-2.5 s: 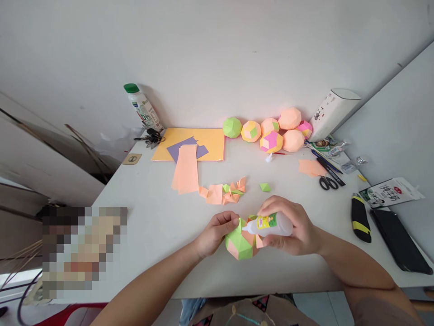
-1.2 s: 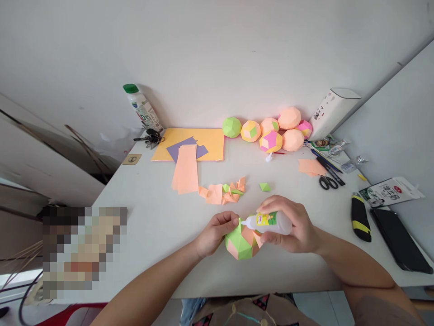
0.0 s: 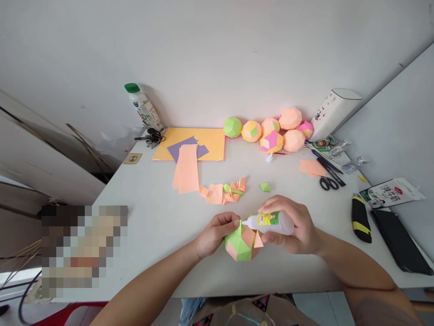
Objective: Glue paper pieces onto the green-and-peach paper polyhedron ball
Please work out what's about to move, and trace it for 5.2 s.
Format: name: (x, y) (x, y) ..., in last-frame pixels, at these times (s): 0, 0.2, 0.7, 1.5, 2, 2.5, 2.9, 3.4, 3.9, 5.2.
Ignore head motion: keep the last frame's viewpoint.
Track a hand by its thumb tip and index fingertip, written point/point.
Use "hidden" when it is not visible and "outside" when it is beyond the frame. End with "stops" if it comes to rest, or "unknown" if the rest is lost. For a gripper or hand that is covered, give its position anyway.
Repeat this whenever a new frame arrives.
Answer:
green-and-peach paper polyhedron ball: (242, 242) (242, 242) (242, 242) (242, 241) (241, 240) (241, 243) (240, 242) (242, 241) (241, 240) (238, 250)
small white glue bottle: (271, 221) (271, 220) (270, 221) (271, 220) (271, 217) (263, 184) (258, 184) (269, 184) stops
small folded peach paper piece: (258, 240) (257, 239) (259, 240) (259, 239) (257, 239) (252, 229) (250, 224) (247, 219) (255, 207) (245, 213)
left hand: (241, 221)/(240, 228) (241, 221)/(241, 228) (241, 220)/(240, 228) (240, 221)/(240, 227) (239, 220)/(238, 226) (234, 223)/(230, 231) (233, 221)/(231, 230) (236, 226)/(236, 234) (236, 225)/(236, 233) (239, 231)/(239, 239)
right hand: (263, 239)/(263, 217) (263, 240)/(264, 216) (263, 239)/(263, 218) (262, 239)/(263, 216) (264, 233)/(265, 213) (260, 188)/(268, 185) (263, 192)/(262, 195) (248, 217)/(246, 219) (263, 206)/(264, 214) (250, 245)/(242, 238)

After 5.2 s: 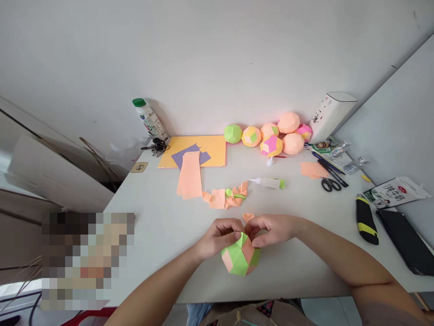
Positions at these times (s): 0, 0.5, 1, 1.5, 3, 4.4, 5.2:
green-and-peach paper polyhedron ball: (241, 254) (244, 241) (244, 242) (245, 243) (250, 242) (243, 226) (246, 237)
left hand: (241, 234)/(242, 242) (240, 228)/(239, 236) (239, 226)/(238, 235) (241, 229)/(239, 238) (248, 233)/(244, 239) (229, 203)/(244, 206) (231, 204)/(237, 204)
right hand: (252, 248)/(245, 242) (249, 234)/(254, 230) (250, 234)/(254, 230) (249, 236)/(253, 232) (248, 233)/(250, 229) (252, 227)/(246, 235) (252, 208)/(248, 212)

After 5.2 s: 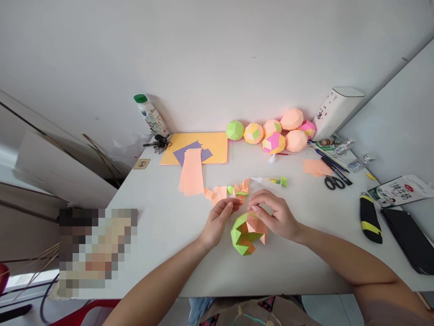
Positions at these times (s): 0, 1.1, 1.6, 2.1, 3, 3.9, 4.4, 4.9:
green-and-peach paper polyhedron ball: (248, 234) (247, 230) (244, 210) (242, 215) (232, 202) (240, 212) stops
small white glue bottle: (269, 181) (269, 181) (269, 181) (269, 181) (271, 177) (260, 199) (257, 203) (258, 203)
left hand: (233, 201)/(239, 201) (234, 209)/(240, 195) (228, 205)/(239, 194) (235, 219)/(245, 198) (221, 194)/(241, 193) (231, 197)/(253, 201) stops
right hand: (255, 205)/(250, 210) (257, 219)/(248, 214) (252, 210)/(246, 201) (250, 223)/(237, 208) (278, 184)/(271, 177) (273, 207)/(269, 190) (273, 214)/(268, 194) (273, 216)/(269, 195)

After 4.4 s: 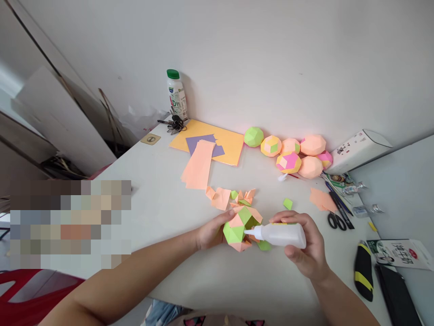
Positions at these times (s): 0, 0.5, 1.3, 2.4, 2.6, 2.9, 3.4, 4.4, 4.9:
green-and-peach paper polyhedron ball: (241, 228) (243, 228) (242, 228) (243, 228) (243, 229) (243, 229) (247, 237) stops
small white glue bottle: (279, 235) (281, 236) (281, 239) (285, 240) (288, 236) (288, 240) (294, 232) (296, 238) (293, 234)
left hand: (237, 209)/(256, 221) (237, 209)/(256, 221) (237, 209)/(256, 221) (238, 210)/(256, 223) (238, 210)/(256, 225) (239, 211)/(256, 222) (239, 233)/(257, 221) (243, 226)/(259, 225) (243, 226)/(258, 227)
right hand: (287, 248)/(285, 223) (288, 251)/(286, 224) (287, 258)/(284, 229) (286, 253)/(284, 229) (285, 250)/(285, 227) (284, 251)/(284, 228) (292, 236)/(290, 222) (287, 249)/(288, 228) (285, 241)/(287, 226)

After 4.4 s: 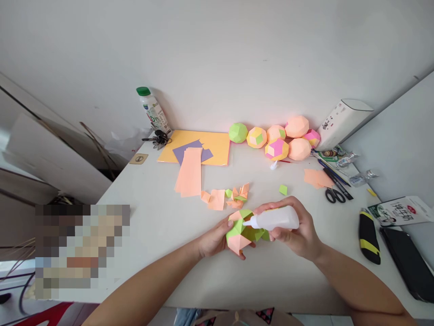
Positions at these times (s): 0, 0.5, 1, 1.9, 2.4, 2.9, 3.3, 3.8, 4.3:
right hand: (273, 232)/(273, 212) (271, 225)/(273, 210) (271, 224)/(273, 210) (270, 220)/(272, 209) (270, 219)/(271, 208) (271, 217)/(272, 206) (271, 226)/(270, 213) (271, 221)/(271, 208) (269, 229)/(267, 209)

